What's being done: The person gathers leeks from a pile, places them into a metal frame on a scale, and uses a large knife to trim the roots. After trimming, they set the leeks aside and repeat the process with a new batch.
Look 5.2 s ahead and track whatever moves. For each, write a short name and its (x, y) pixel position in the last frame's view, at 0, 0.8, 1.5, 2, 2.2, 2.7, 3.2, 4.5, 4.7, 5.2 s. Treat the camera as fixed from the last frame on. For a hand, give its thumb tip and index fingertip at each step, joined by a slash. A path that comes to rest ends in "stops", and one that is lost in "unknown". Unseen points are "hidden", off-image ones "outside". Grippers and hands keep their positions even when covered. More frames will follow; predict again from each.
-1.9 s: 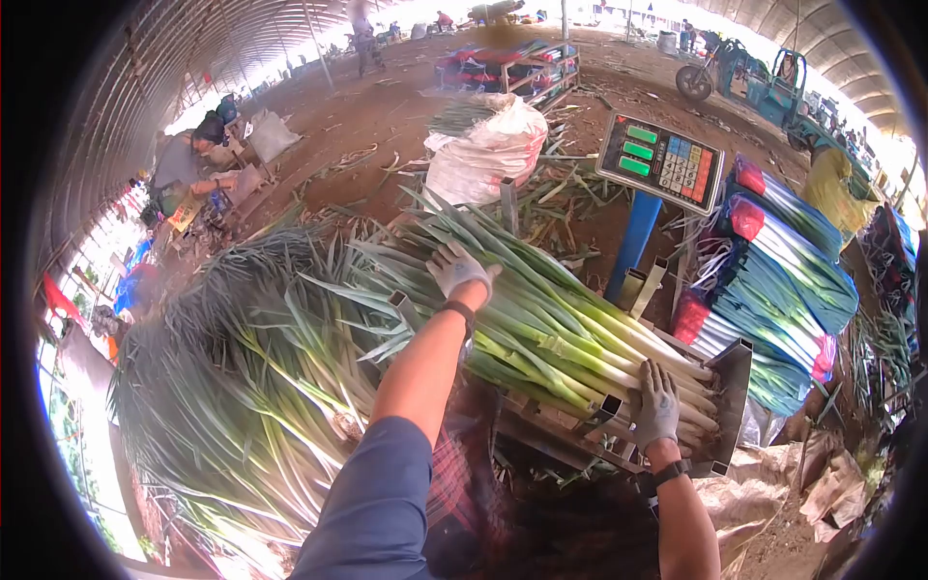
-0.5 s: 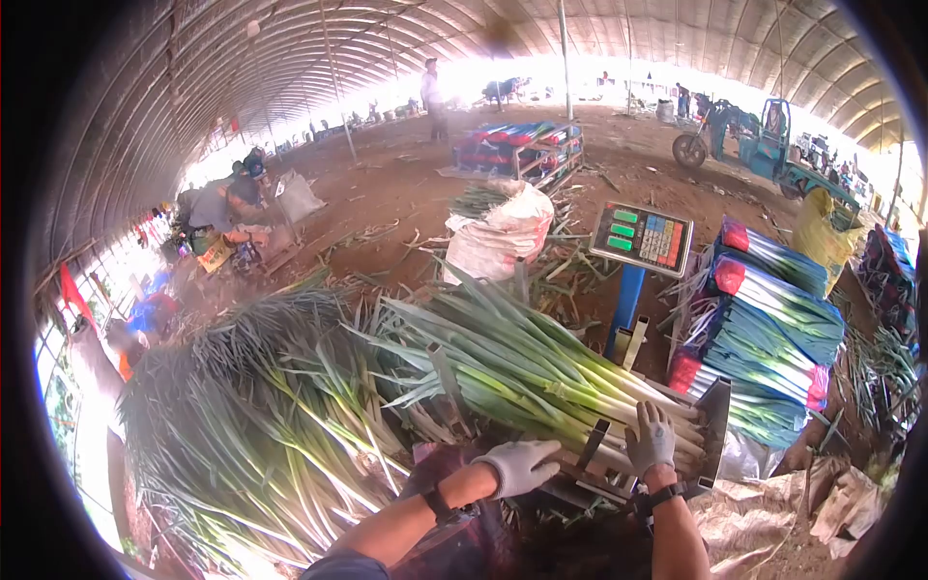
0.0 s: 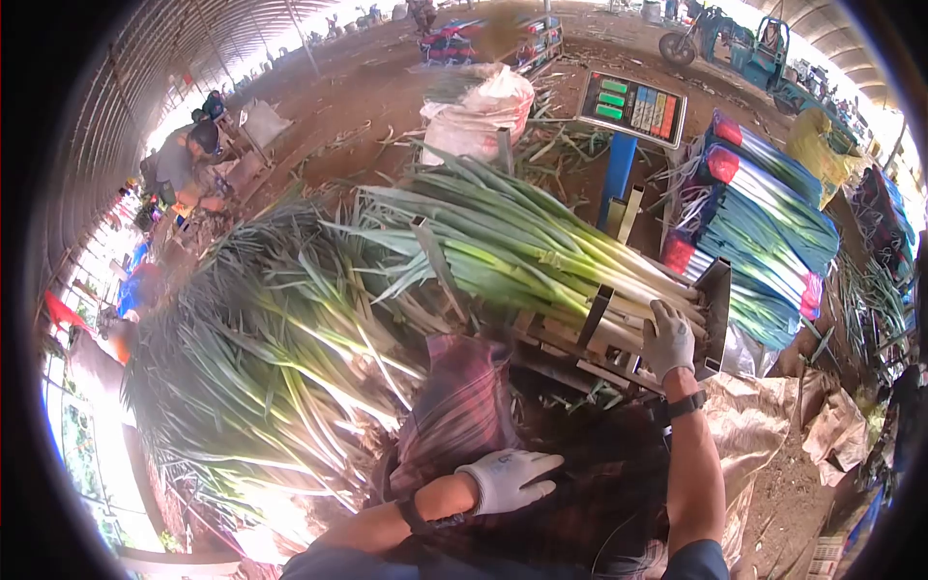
left hand: (551, 485)/(558, 456) (439, 270)/(419, 264) (453, 249)/(427, 243) (454, 255)/(436, 244) (452, 262)/(438, 251) (489, 295)/(449, 271) (453, 230)/(412, 216) (567, 404)/(567, 387) (579, 417)/(579, 398) (589, 427)/(591, 416)
right hand: (648, 325)/(654, 303) (675, 395)/(696, 398) (681, 375)/(685, 381) (690, 370)/(695, 376) (695, 364)/(699, 368) (698, 361)/(704, 366) (692, 368)/(695, 379) (564, 450)/(571, 444) (558, 459)/(566, 455) (535, 463)/(536, 456)

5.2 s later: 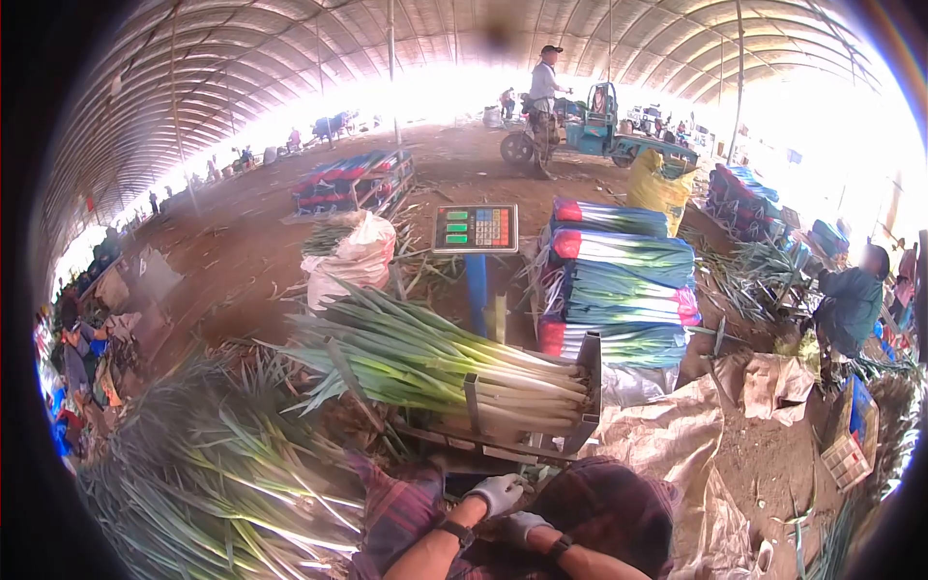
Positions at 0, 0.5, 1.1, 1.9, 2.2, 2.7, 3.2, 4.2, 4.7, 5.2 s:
long steel knife: hidden hidden hidden hidden hidden hidden hidden (382, 502) (518, 381) (489, 386)
left hand: (521, 488)/(520, 481) (501, 536)/(506, 510) outside outside outside outside outside (301, 434)/(325, 420) (376, 398)/(378, 399) (380, 381)/(379, 379)
right hand: (491, 533)/(489, 529) (500, 539)/(504, 532) (594, 470)/(594, 459) (640, 446)/(640, 443) (641, 459)/(640, 458) (632, 465)/(627, 468) (599, 473)/(597, 454) outside/(486, 572) (524, 507)/(517, 500) (504, 488)/(498, 481)

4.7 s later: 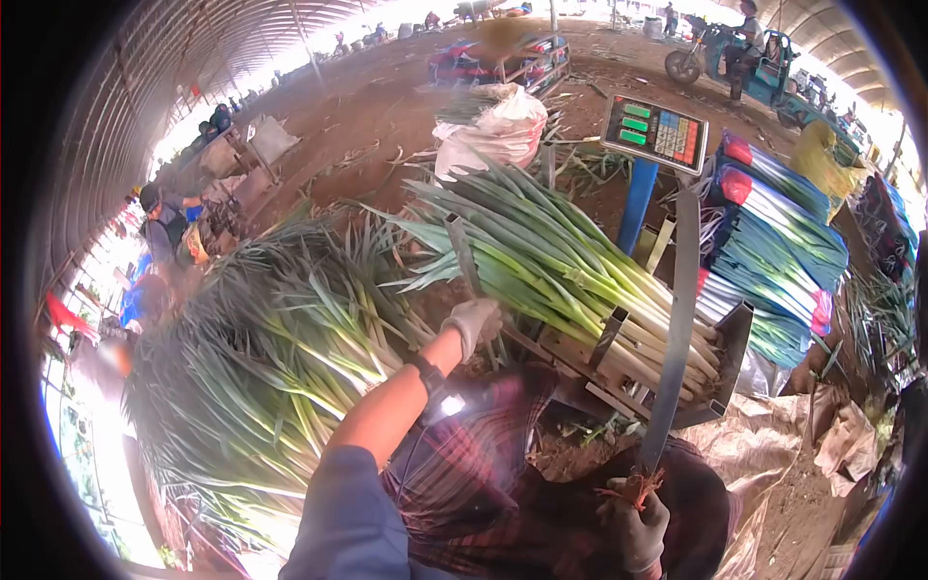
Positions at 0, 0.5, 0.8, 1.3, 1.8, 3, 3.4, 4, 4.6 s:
long steel knife: (677, 345) (639, 334) (625, 332) (605, 338) (593, 325) (569, 261) (509, 153) (485, 146) (517, 159)
left hand: (495, 301)/(496, 301) (503, 279)/(501, 275) (489, 272)/(495, 275) (522, 343)/(524, 339) (506, 286)/(491, 268) (549, 564)/(558, 550) (236, 340)/(285, 381) (192, 302)/(213, 309) (366, 80)/(373, 87)
right hand: (620, 499)/(615, 486) (610, 469)/(605, 456) (600, 468)/(598, 452) (591, 456)/(595, 461) (587, 423)/(596, 421) (590, 412)/(593, 396) (526, 244)/(557, 270) (501, 196)/(532, 213) (485, 136)/(502, 148)

